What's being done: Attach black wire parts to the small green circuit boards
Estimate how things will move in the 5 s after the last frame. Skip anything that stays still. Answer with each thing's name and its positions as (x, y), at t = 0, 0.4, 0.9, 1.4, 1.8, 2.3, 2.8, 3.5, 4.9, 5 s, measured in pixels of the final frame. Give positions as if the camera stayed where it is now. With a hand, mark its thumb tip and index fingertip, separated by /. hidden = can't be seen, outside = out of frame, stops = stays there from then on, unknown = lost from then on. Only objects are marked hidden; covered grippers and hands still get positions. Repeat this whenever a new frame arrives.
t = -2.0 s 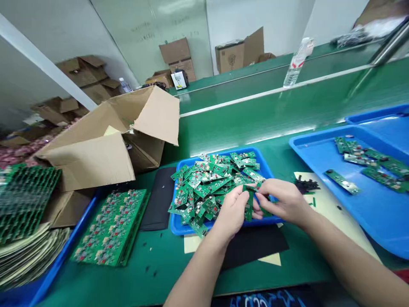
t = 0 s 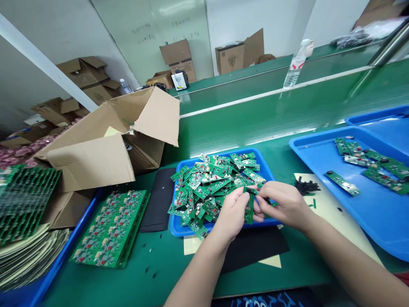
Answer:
small green circuit board: (249, 207) (249, 207) (249, 207) (246, 203) (249, 205) (250, 206) (250, 206) (250, 202) (254, 201) (253, 200)
left hand: (252, 194)/(259, 186) (253, 191)/(260, 187) (255, 193)/(260, 189) (247, 189)/(252, 187) (250, 192)/(258, 187) (252, 192)/(260, 188) (251, 192)/(259, 191) (250, 187)/(252, 205) (257, 195)/(267, 187) (254, 194)/(263, 185)
right hand: (258, 197)/(262, 207) (259, 197)/(263, 207) (259, 196)/(264, 205) (260, 201)/(263, 211) (259, 198)/(261, 205) (258, 198)/(262, 207) (258, 197)/(262, 207) (261, 192)/(263, 196) (263, 193)/(262, 199) (261, 193)/(260, 199)

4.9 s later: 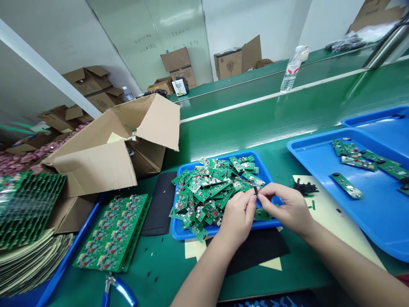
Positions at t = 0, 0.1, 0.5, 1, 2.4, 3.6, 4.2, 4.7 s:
small green circuit board: (253, 203) (252, 202) (259, 196) (256, 190) (257, 193) (260, 196) (261, 194) (260, 192)
left hand: (256, 198)/(265, 189) (253, 196)/(262, 188) (259, 203)/(261, 184) (255, 200)/(257, 180) (261, 207)/(259, 187) (264, 206)/(267, 193) (260, 204)/(263, 188) (251, 199)/(256, 184)
right hand: (261, 195)/(260, 201) (259, 196)/(258, 202) (263, 190)/(263, 196) (265, 200)/(264, 205) (258, 195)/(265, 198) (263, 188)/(263, 193) (262, 188)/(264, 196) (268, 183)/(264, 193)

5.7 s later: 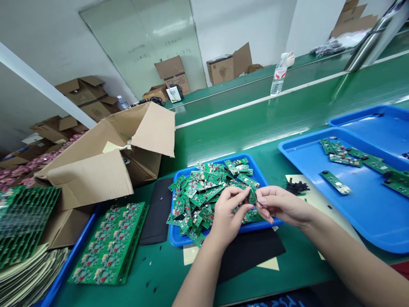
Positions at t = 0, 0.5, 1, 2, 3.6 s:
small green circuit board: (252, 197) (252, 199) (250, 199) (252, 200) (333, 185)
left hand: (252, 206)/(254, 188) (255, 205)/(260, 192) (251, 202)/(254, 189) (253, 194)/(255, 189) (238, 263)/(243, 257)
right hand: (256, 203)/(265, 207) (249, 200)/(259, 205) (247, 201)/(258, 205) (254, 185)/(251, 176) (302, 195)/(298, 190)

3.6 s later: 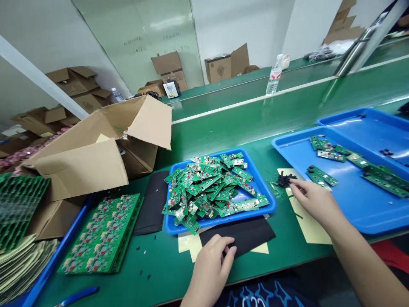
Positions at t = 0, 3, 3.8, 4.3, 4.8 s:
long black strip: hidden (224, 254) hidden hidden (288, 192)
black foam sheet: (240, 237) (263, 251) (242, 235) stops
left hand: (231, 248)/(236, 244) (233, 255)/(232, 261) unknown
right hand: (292, 186)/(288, 183) (227, 248)/(220, 255) unknown

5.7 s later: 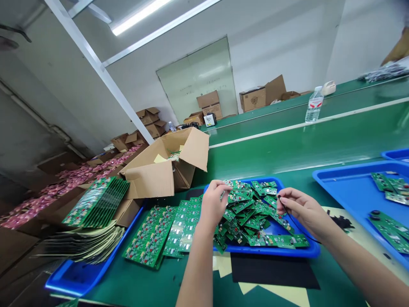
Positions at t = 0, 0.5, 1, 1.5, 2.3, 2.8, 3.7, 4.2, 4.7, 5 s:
small green circuit board: (225, 195) (261, 199) (267, 214) (264, 214) (266, 215) (266, 216) (267, 216) (267, 215) (270, 216) (257, 203)
long black strip: (295, 222) (282, 206) (278, 199) (275, 205) (272, 206) (271, 205) (273, 204) (275, 206) (275, 207) (287, 194)
left hand: (227, 192)/(233, 191) (257, 203)/(244, 187) (270, 208)/(267, 201) (271, 209)/(269, 210) (269, 210)/(277, 209) (270, 207)/(277, 208) (266, 202)/(273, 210) (268, 205)/(276, 212) (275, 209)/(282, 224) (258, 200)/(263, 196)
right hand: (280, 199)/(280, 198) (271, 205)/(276, 200) (277, 202)/(275, 199) (278, 208)/(266, 202) (275, 211)/(263, 194) (274, 210)/(263, 196) (276, 209)/(269, 202) (278, 207)/(274, 208) (279, 206)/(271, 205) (289, 205)/(298, 183)

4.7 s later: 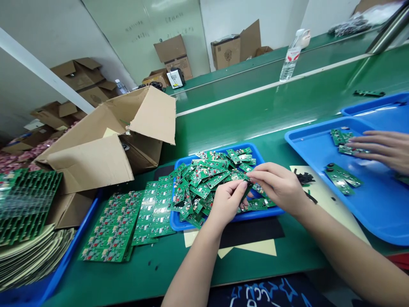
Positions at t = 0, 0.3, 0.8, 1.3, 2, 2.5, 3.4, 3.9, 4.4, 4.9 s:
small green circuit board: (245, 190) (231, 178) (247, 180) (246, 179) (247, 188) (229, 183) (224, 184) (240, 182) (246, 182) (244, 180)
long black strip: (251, 180) (264, 165) (253, 170) (256, 160) (274, 177) (267, 170) (246, 187) (252, 194) (272, 203) (265, 204)
left hand: (251, 182)/(256, 195) (232, 176)/(237, 169) (246, 187)/(252, 171) (249, 189)/(250, 171) (244, 199)/(258, 191) (234, 188)/(241, 179) (227, 187)/(232, 181) (235, 188)/(241, 180) (246, 191)/(247, 174) (244, 188)/(249, 171)
right hand: (254, 178)/(246, 178) (266, 176)/(282, 151) (255, 176)/(255, 180) (255, 182)/(250, 183) (272, 151)/(253, 163) (345, 144)/(332, 146) (275, 160)/(272, 156) (250, 197)/(252, 210) (249, 191)/(262, 203) (247, 180)/(251, 189)

